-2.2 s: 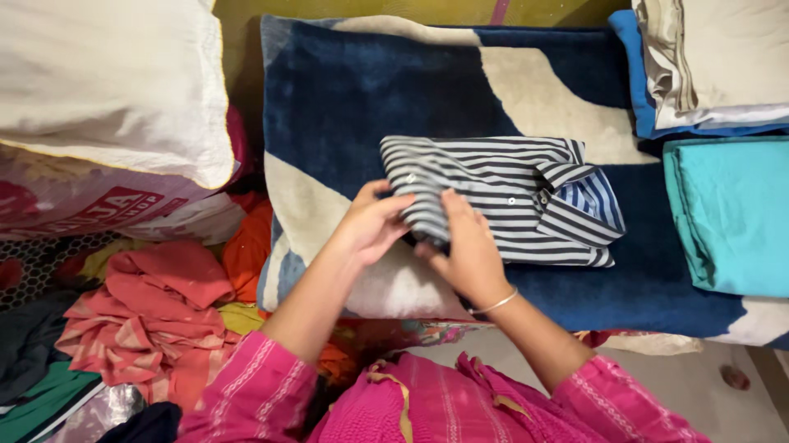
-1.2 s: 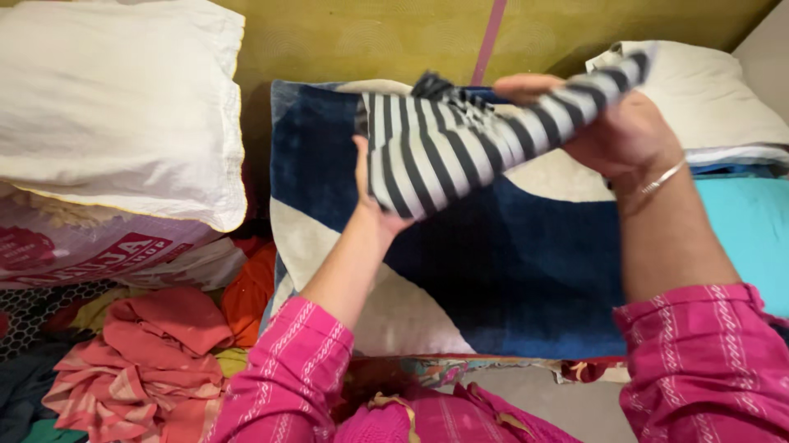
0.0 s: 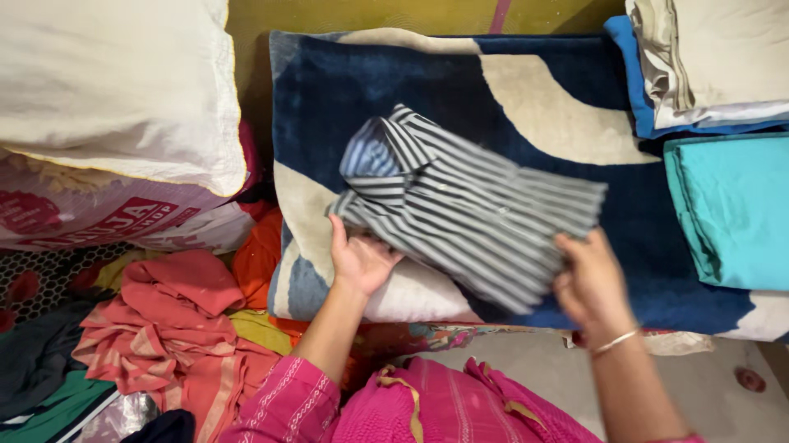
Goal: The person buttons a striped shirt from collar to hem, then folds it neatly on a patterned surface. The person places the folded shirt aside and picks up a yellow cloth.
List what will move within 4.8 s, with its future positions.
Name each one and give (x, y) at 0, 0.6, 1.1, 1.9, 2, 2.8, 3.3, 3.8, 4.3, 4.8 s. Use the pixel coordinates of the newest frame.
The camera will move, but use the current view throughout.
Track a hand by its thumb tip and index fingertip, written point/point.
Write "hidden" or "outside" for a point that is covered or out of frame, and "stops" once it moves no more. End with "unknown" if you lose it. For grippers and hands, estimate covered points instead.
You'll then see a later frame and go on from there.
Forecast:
black and white striped shirt: (469, 212) (504, 248) (503, 246) (508, 243) (508, 243) (504, 227) (491, 238) (501, 245) (537, 76) (492, 86)
left hand: (329, 215)/(379, 205) (410, 188)/(402, 198) (426, 148)/(421, 144) (391, 170)/(378, 186) (384, 205)/(384, 249) (403, 197)/(392, 196) (385, 212)/(389, 227) (402, 210)/(416, 222) (426, 72)/(418, 51) (409, 81)/(388, 76)
right hand: (558, 239)/(560, 220) (610, 256)/(610, 262) (613, 252)/(609, 261) (624, 245)/(639, 240) (623, 262)/(638, 258) (582, 304)/(579, 285) (615, 265)/(616, 263) (606, 257)/(603, 245) (658, 53)/(663, 26) (594, 63)/(607, 49)

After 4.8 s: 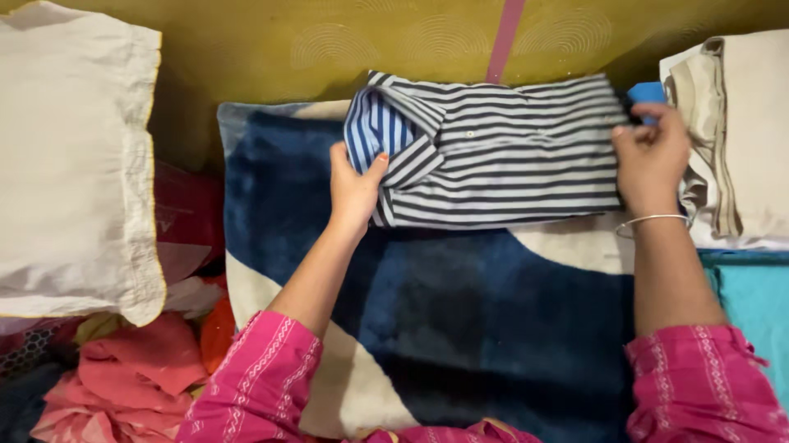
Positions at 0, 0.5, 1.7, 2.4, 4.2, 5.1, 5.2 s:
black and white striped shirt: (491, 151) (499, 155) (510, 141) (545, 159) outside outside outside
left hand: (383, 156)/(360, 146) (419, 151)/(392, 115) (350, 260)/(356, 256) (540, 218)/(566, 200) outside outside outside
right hand: (619, 134)/(638, 118) (574, 139)/(595, 114) (636, 134)/(663, 139) (706, 121)/(687, 91) outside (173, 230)/(173, 236) (246, 271)/(246, 277)

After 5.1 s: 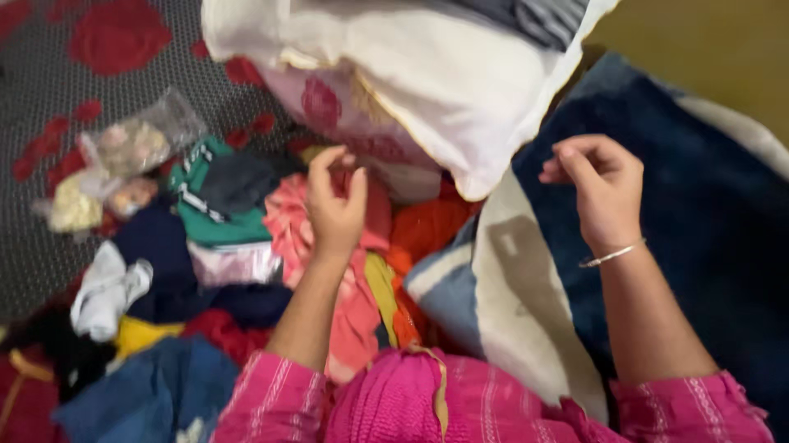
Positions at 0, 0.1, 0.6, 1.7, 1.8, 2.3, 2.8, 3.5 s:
yellow cloth: (382, 293) (382, 293) (382, 293) (376, 298) (377, 300) (370, 278) (397, 290) (465, 289)
coral pink striped cloth: (327, 252) (327, 252) (327, 252) (327, 252) (327, 252) (324, 262) (319, 295) (320, 291)
left hand: (358, 175)/(343, 157) (332, 234)/(323, 222) (339, 315)/(334, 309) (364, 292)/(368, 287) (368, 289)/(369, 285) (339, 239)/(340, 231) (386, 325)/(359, 270) (389, 292)/(381, 251)
right hand: (568, 153)/(561, 156) (565, 210)/(557, 214) (552, 350)/(547, 343) (536, 361)/(543, 351) (534, 365)/(542, 354) (472, 343)/(479, 332) (420, 258)/(409, 235) (549, 237)/(519, 222)

